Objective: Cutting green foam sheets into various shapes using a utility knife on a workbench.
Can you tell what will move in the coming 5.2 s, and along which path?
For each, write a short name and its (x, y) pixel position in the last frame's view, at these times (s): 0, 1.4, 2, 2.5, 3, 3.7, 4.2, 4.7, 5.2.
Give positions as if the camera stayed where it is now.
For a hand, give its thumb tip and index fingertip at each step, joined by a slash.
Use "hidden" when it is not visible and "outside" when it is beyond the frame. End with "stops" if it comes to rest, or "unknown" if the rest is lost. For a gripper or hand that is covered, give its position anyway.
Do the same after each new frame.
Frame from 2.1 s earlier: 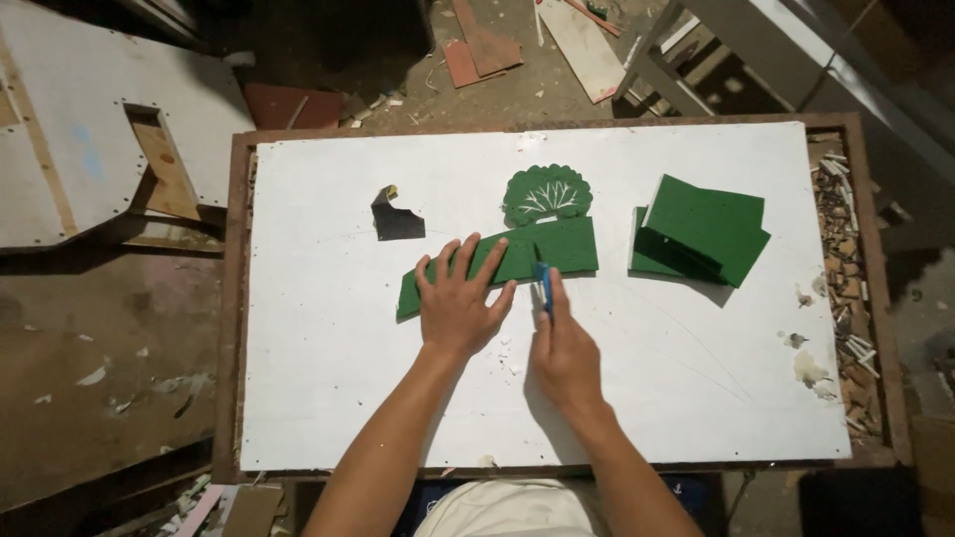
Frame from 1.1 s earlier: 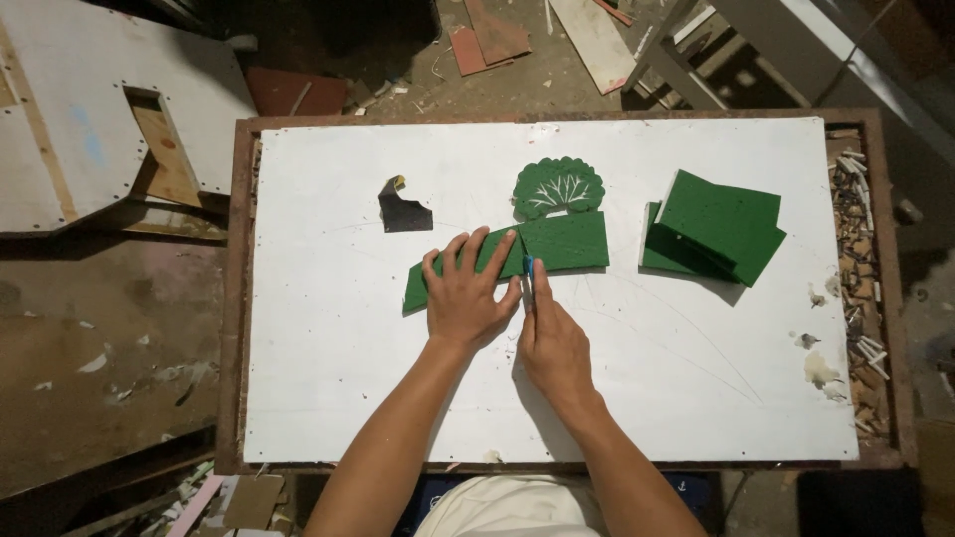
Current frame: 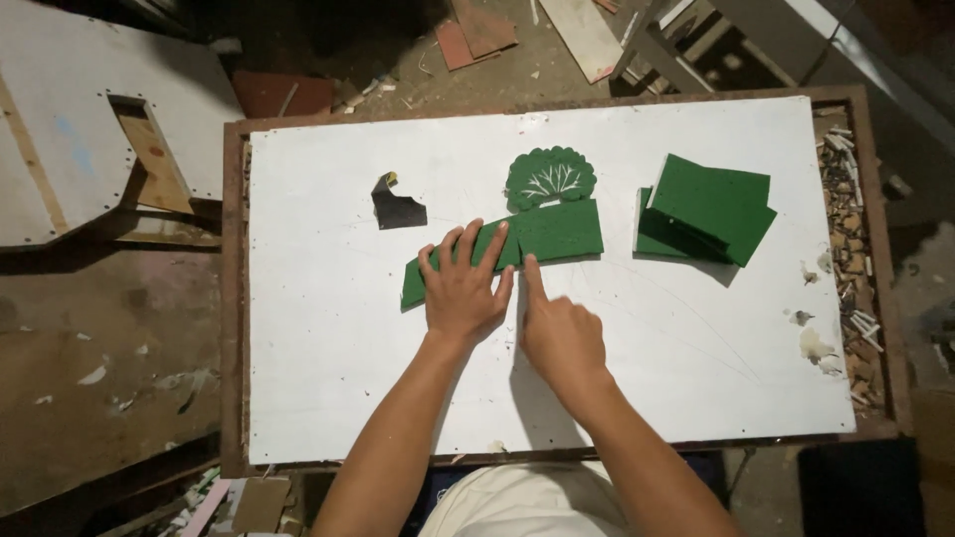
blue utility knife: (522, 268) (762, 190) (605, 258) (625, 245) (534, 265) (528, 264) stops
tapered green foam strip: (466, 261) (488, 261) (520, 252) (534, 236) (520, 240) stops
left hand: (507, 271)/(505, 227) (533, 278)/(528, 240) (494, 287)/(491, 256) (514, 269)/(505, 241) (502, 274)/(495, 240) (504, 265)/(500, 232) stops
right hand: (538, 320)/(534, 264) (708, 240)/(771, 210) (581, 287)/(604, 272) (608, 274)/(608, 264) (539, 303)/(540, 256) stops

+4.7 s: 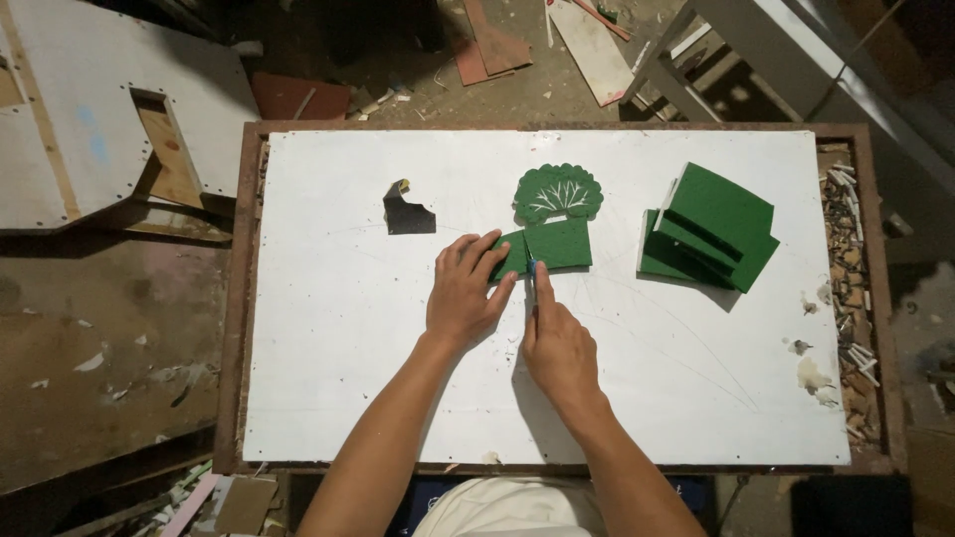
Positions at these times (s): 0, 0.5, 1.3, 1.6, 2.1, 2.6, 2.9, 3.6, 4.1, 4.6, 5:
blue utility knife: (531, 272) (531, 272) (530, 271) (541, 307) (642, 295) (668, 298) (863, 210) (772, 256) (712, 277) (628, 257) (799, 263)
tapered green foam strip: (521, 252) (521, 253) (519, 253) (503, 256) (485, 259) (418, 267) (410, 271) (373, 278) (336, 305) (300, 331) (309, 329)
small square green foam piece: hidden hidden hidden (560, 249) (560, 249) (560, 249) (564, 248) (443, 285) (413, 286) (368, 289) (365, 291)
stack of green foam pieces: (715, 224) (715, 224) (715, 224) (715, 224) (715, 224) (715, 224) (715, 224) (692, 276) (633, 301) (552, 277) (714, 251)
large rectangular green foam piece: (670, 260) (670, 260) (670, 260) (670, 260) (670, 260) (670, 260) (670, 260) (657, 311) (596, 332) (481, 322) (508, 309)
left hand: (514, 274)/(506, 249) (515, 276)/(506, 251) (521, 276)/(504, 253) (521, 277)/(504, 253) (497, 277)/(490, 240) (438, 293)/(436, 252) (565, 280)/(564, 242) (446, 317)/(441, 283) (430, 312)/(406, 271) (408, 328)/(396, 276) (492, 331)/(476, 284)
right hand: (536, 314)/(539, 269) (536, 317)/(538, 270) (541, 325)/(540, 276) (548, 365)/(549, 316) (621, 308)/(617, 313) (632, 304)/(634, 313) (800, 201)/(832, 220) (699, 280)/(746, 266) (646, 298)/(684, 299) (562, 272)/(593, 271) (744, 252)/(775, 269)

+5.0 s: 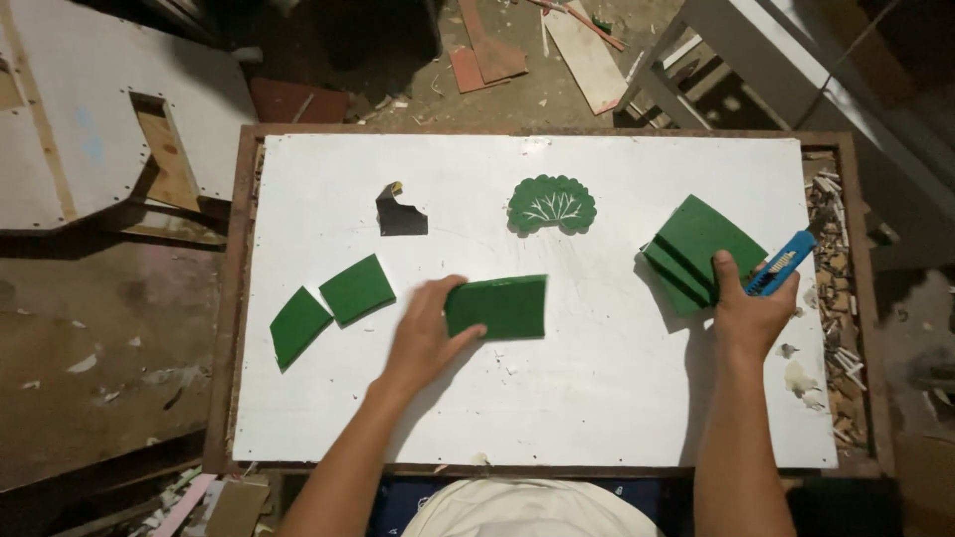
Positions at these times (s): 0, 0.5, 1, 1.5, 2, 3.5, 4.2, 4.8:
blue utility knife: (782, 263) (739, 290) (614, 296) (630, 267) (631, 272) (599, 273) (622, 310) (615, 285)
large rectangular green foam piece: (497, 307) (539, 284) (537, 292) (541, 287) (542, 293) (527, 293) (537, 277) (536, 281)
left hand: (481, 329)/(465, 283) (528, 293)/(512, 260) (511, 297)/(497, 256) (512, 306)/(500, 249) (512, 301)/(500, 267) (524, 301)/(513, 262) (515, 293)/(507, 258) (525, 306)/(514, 272)
right hand: (728, 252)/(759, 270) (698, 293)/(686, 307) (566, 319)/(585, 316) (583, 290)/(605, 287) (590, 295)/(611, 293) (557, 296)/(577, 289) (577, 312)/(595, 317) (567, 300)/(591, 297)

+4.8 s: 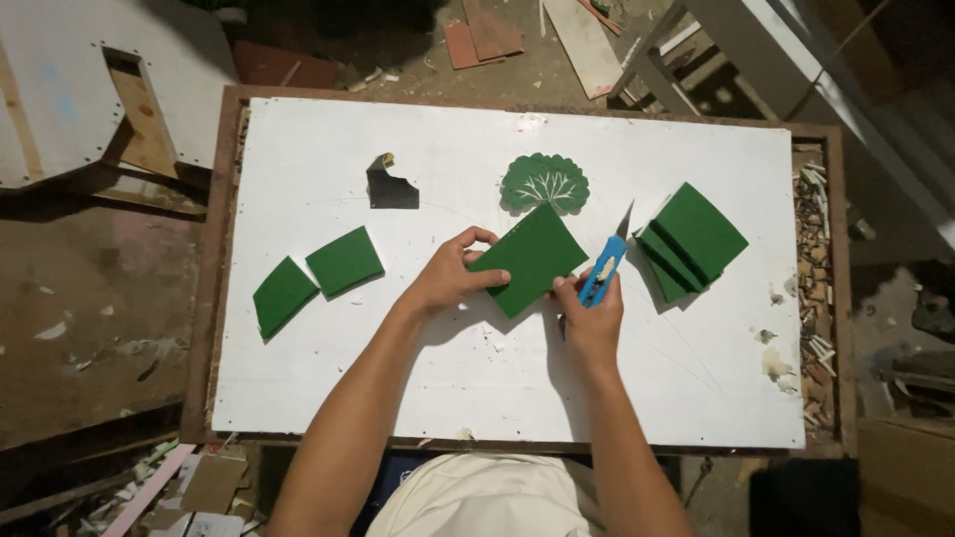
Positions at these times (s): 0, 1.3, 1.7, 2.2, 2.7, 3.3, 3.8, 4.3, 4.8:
blue utility knife: (604, 267) (575, 286) (599, 309) (567, 336) (575, 310) (596, 263) (569, 280) (543, 283) (543, 284)
left hand: (515, 284)/(505, 250) (512, 251)/(502, 218) (521, 256)/(517, 228) (523, 246)/(518, 218) (528, 267)/(504, 230) (515, 261)/(481, 230) (525, 251)/(511, 230) stops
right hand: (557, 280)/(580, 278) (541, 299)/(555, 295) (588, 324)/(584, 316) (563, 358)/(562, 337) (571, 317)/(562, 299) (570, 287)/(590, 263) (560, 310)/(571, 254) (546, 310)/(546, 259) (546, 313)/(545, 262)

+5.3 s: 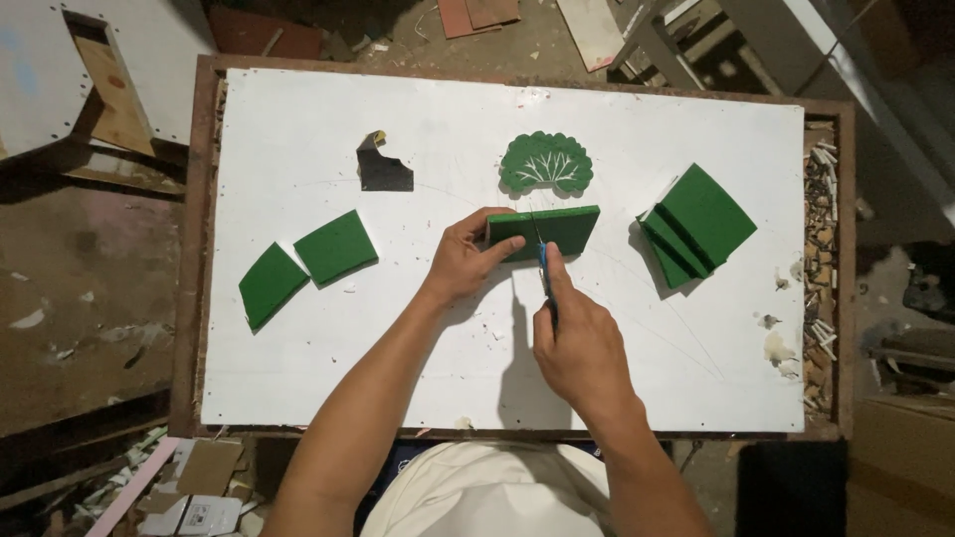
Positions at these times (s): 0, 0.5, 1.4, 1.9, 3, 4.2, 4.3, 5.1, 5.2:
blue utility knife: (545, 265) (544, 259) (549, 268) (571, 268) (574, 266) (573, 261) (573, 263) (567, 321) (565, 322)
large rectangular green foam piece: (540, 234) (541, 235) (544, 237) (541, 232) (541, 234) (541, 235) (541, 238) (529, 232) (519, 241)
left hand: (524, 243)/(521, 219) (525, 247)/(523, 223) (538, 256)/(528, 237) (537, 244)/(523, 239) (534, 250)/(528, 229) (532, 250)/(528, 230) (534, 251)/(524, 226) (525, 243)/(497, 189) (530, 244)/(491, 164)
right hand: (551, 309)/(553, 254) (551, 305)/(551, 252) (558, 318)/(557, 261) (575, 308)/(577, 253) (581, 306)/(581, 256) (582, 294)/(577, 249) (581, 298)/(577, 252) (573, 309)/(570, 276) (568, 313)/(567, 277)

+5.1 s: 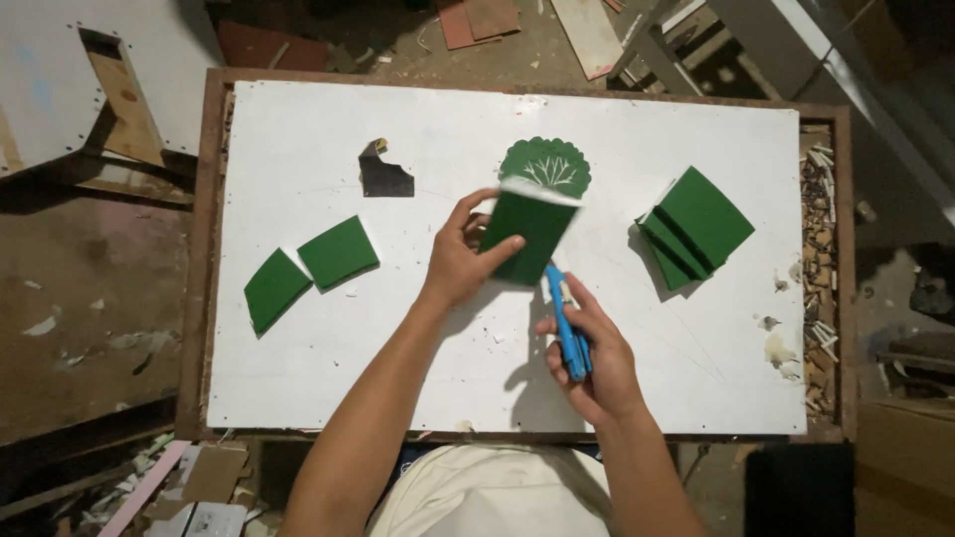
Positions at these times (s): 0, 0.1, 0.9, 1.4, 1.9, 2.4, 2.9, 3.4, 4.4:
blue utility knife: (566, 322) (563, 323) (559, 301) (547, 299) (549, 299) (548, 288) (550, 289) (550, 290) (557, 282)
large rectangular green foam piece: (527, 234) (517, 243) (498, 248) stops
left hand: (523, 245)/(495, 193) (528, 246)/(489, 168) (516, 242)/(471, 193) stops
right hand: (571, 309)/(568, 278) (567, 314)/(566, 279) (551, 326)/(558, 280) (543, 324)/(546, 281) (545, 324)/(548, 284) (548, 311)/(551, 276) (554, 312)/(556, 281) (558, 314)/(559, 284) (558, 316)/(562, 276)

